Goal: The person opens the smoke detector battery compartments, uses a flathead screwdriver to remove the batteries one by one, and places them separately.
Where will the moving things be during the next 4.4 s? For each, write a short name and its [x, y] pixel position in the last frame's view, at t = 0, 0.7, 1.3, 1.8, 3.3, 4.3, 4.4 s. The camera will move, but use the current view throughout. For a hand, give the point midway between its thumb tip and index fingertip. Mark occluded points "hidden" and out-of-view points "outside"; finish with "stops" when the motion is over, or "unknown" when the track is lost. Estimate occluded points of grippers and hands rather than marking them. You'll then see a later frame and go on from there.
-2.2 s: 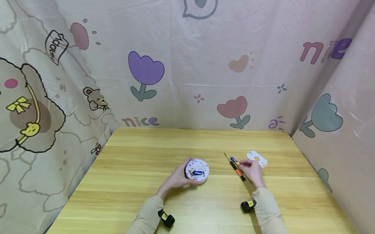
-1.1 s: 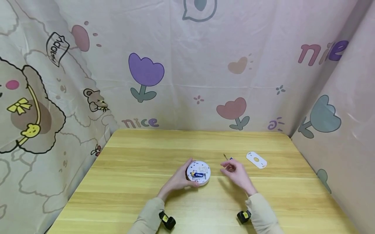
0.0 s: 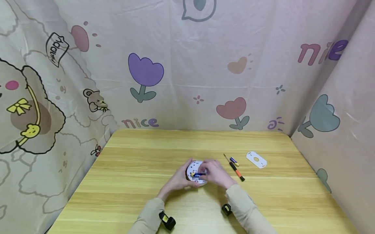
blue and yellow battery: [197, 175] [197, 175] [196, 175] [199, 171] [238, 155] [239, 160] [239, 160]
right hand: [195, 179] [195, 179] [195, 178] [197, 174] [237, 159] [241, 165] [240, 165]

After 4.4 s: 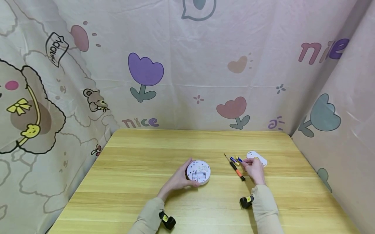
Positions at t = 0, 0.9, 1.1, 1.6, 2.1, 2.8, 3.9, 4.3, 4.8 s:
right hand: [241, 165] [240, 165] [240, 165] [240, 165] [253, 156] [259, 160] [258, 157] stops

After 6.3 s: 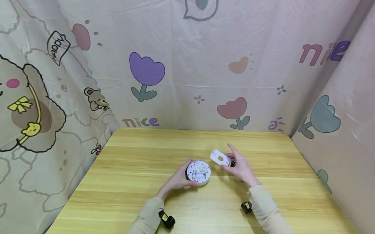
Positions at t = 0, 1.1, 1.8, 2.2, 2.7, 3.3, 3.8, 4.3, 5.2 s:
white oval mounting plate: [220, 159] [203, 167] [202, 168] [200, 169] stops
right hand: [222, 156] [203, 165] [202, 166] [200, 167] [199, 167] [199, 167] [199, 170] stops

